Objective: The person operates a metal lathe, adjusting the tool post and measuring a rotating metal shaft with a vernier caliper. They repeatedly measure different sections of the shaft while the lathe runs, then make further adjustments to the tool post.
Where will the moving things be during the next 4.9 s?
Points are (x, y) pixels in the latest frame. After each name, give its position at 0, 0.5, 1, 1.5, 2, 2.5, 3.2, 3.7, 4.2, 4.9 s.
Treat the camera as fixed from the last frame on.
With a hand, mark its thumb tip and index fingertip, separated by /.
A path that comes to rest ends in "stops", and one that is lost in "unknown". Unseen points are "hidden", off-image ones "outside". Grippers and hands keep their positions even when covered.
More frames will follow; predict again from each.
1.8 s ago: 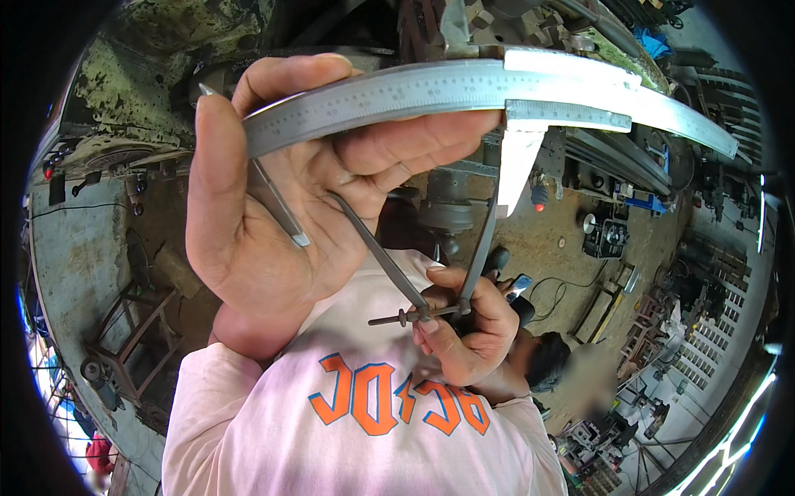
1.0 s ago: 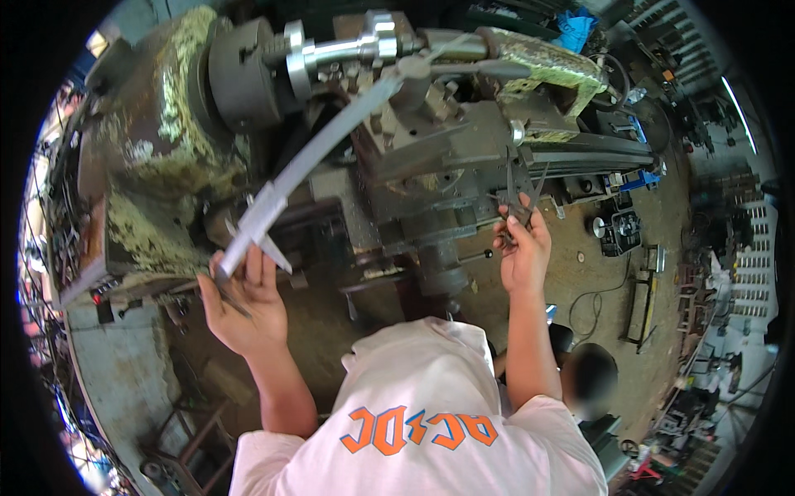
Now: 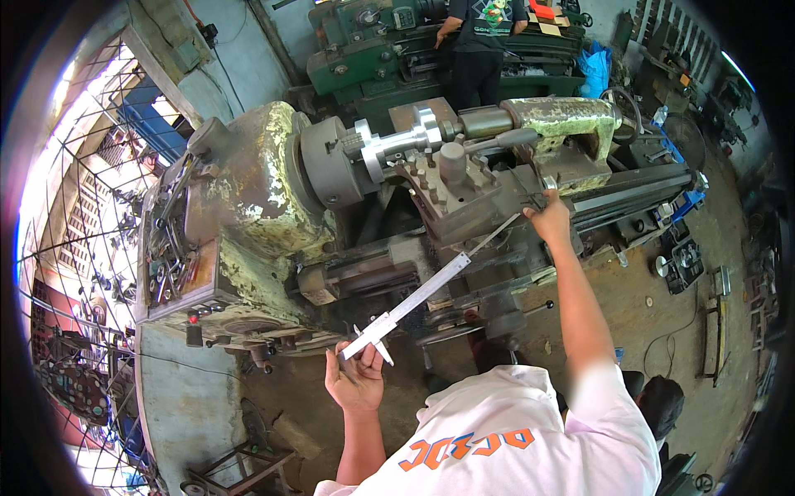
steel vernier caliper: (406, 306) (417, 304) (435, 314) (433, 304) (489, 284) (470, 287) (520, 208) (539, 204) (539, 166) (525, 167)
dark steel spring caliper: (537, 190) (542, 198) (541, 194) (593, 181) (598, 199) (577, 172) (581, 167) stops
left hand: (322, 353)/(340, 346) (333, 349)/(352, 342) (350, 355)/(373, 348) (357, 342)/(380, 330) (406, 316)/(435, 310) (403, 337)/(424, 326) (472, 262)/(487, 257) (488, 240)/(497, 242) (523, 218)/(526, 219) (409, 340)/(410, 342)
right hand: (531, 209)/(546, 192) (542, 218)/(559, 198) (539, 211)/(559, 202) (593, 206)/(592, 202) (599, 209)/(596, 211) (582, 182)/(580, 184) (590, 181)/(598, 182) (580, 207)/(582, 183) (561, 169)/(557, 162) (557, 161)/(553, 153)

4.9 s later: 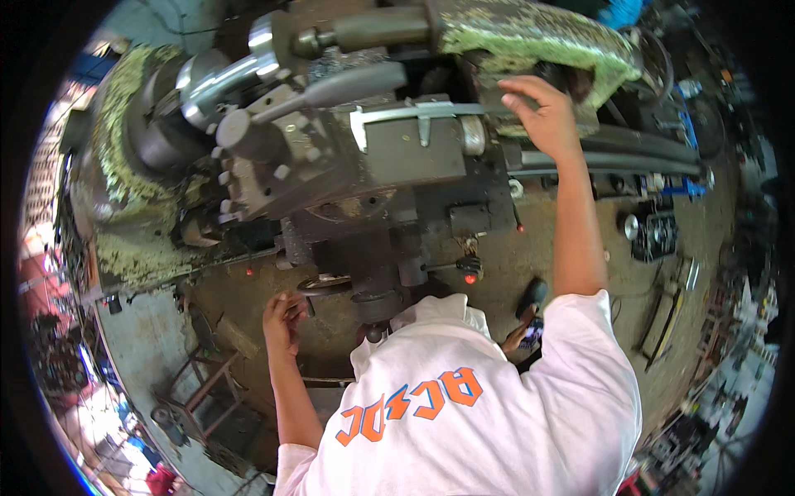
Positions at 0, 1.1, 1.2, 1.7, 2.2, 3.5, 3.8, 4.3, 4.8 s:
large carriage handwheel: (327, 285) (347, 276) (347, 277) (345, 281) (351, 279) (356, 291) (356, 291) (353, 288) (353, 286)
cross-slide crank with round dial: (375, 305) (375, 305) (375, 305) (377, 307) (338, 316) (334, 297) (334, 297) (360, 305) (345, 303)
ribbed lever with red knob: (470, 270) (503, 252) (502, 253) (471, 269) stops
lathe carriage with square tool post: (273, 161) (273, 161) (273, 161) (273, 161) (278, 153) (246, 151) (269, 144) (284, 141) (245, 143)
left hand: (282, 296)/(287, 294) (311, 274)/(316, 283) (313, 274)/(320, 283) (311, 275)/(322, 282) (320, 273)/(328, 279) (320, 282)/(327, 287) stops
right hand: (506, 96)/(503, 82) (511, 237)/(510, 223) (501, 244)/(499, 231) (436, 309)/(437, 298) (384, 325)/(398, 314) (381, 353)/(378, 361) (422, 338)/(421, 340) (400, 328)/(400, 323) (374, 337)/(371, 344)

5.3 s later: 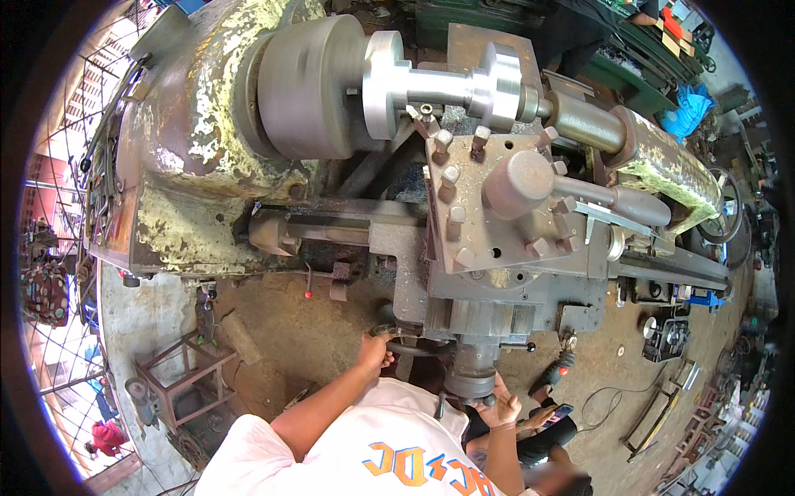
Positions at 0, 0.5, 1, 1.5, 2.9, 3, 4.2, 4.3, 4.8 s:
right hand: (518, 398)/(486, 369) (508, 382)/(455, 356) (504, 379)/(453, 354) (502, 376)/(455, 352) stops

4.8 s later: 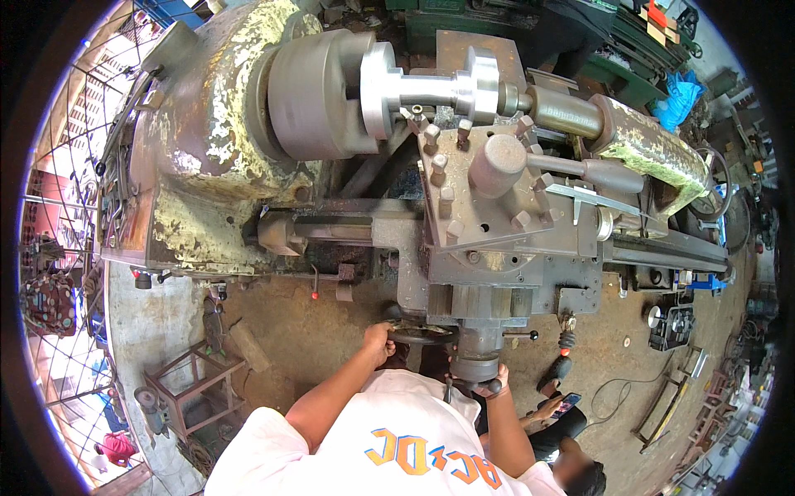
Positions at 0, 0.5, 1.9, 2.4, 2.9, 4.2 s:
cross-slide crank with round dial: (476, 366) (475, 365) (477, 363) (476, 365) (476, 365) (460, 360)
thin lever with black ball knob: (524, 335) (524, 335) (524, 335) (524, 335) (524, 335) (508, 333)
left hand: (389, 327)/(388, 331) (391, 327)/(390, 333) (392, 326)/(395, 333) (398, 328)/(396, 335) (393, 328)/(394, 335) (446, 360)/(449, 342)
right hand: (502, 368)/(462, 345) (502, 368)/(460, 346) (457, 372)/(504, 353) (469, 374)/(489, 343) (469, 374)/(489, 343) (508, 321)/(514, 322)

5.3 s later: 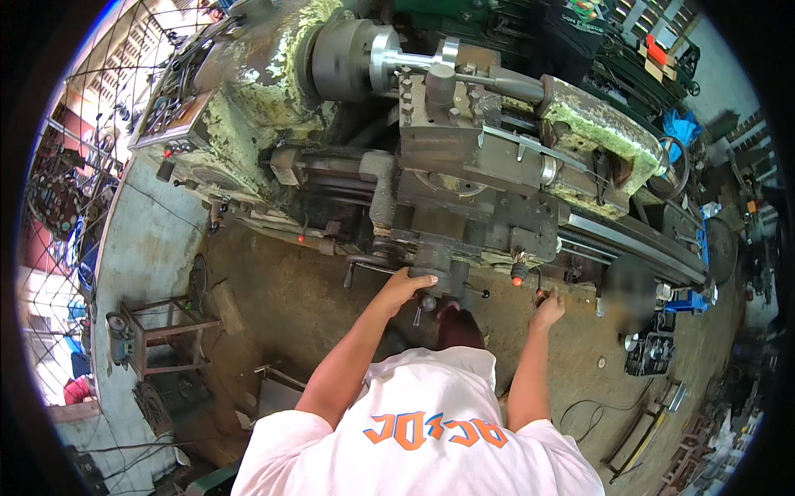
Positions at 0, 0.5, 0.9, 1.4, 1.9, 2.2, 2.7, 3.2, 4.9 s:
cross-slide crank with round dial: (430, 278) (423, 282) (421, 284) (424, 281) (426, 278) (427, 276) (418, 292) (420, 291) (421, 279)
left hand: (433, 279)/(423, 273) (432, 288)/(420, 281) (433, 294)/(409, 283) (440, 295)/(403, 283) (444, 293)/(400, 278) (446, 293)/(399, 276) (412, 286)/(414, 282) (421, 289)/(413, 281) (439, 291)/(399, 283)
right hand: (553, 287)/(545, 293) (488, 267)/(495, 267) (480, 282)/(488, 280) (482, 278)/(493, 279) stops

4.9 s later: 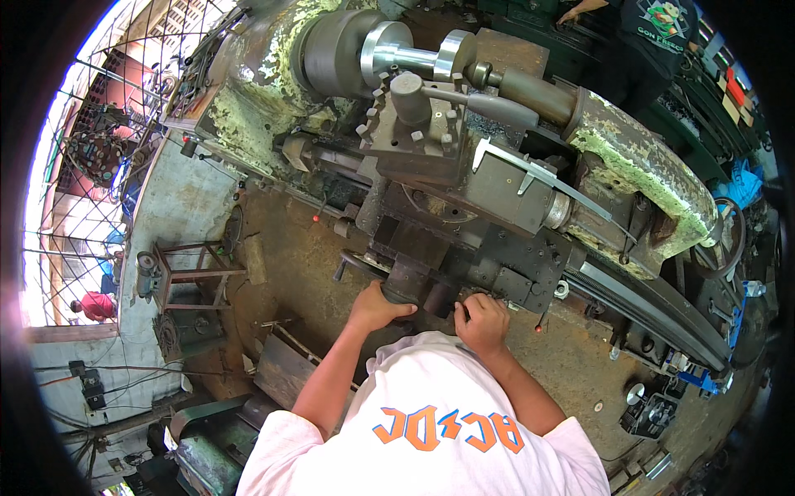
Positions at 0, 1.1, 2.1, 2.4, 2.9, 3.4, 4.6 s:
lathe carriage with square tool post: (414, 124) (412, 123) (414, 124) (415, 124) (415, 124) (414, 123) (434, 117)
left hand: (412, 309)/(382, 289) (391, 294)/(395, 286) (401, 303)/(394, 288) (405, 304)/(394, 287) (412, 307)/(390, 288) stops

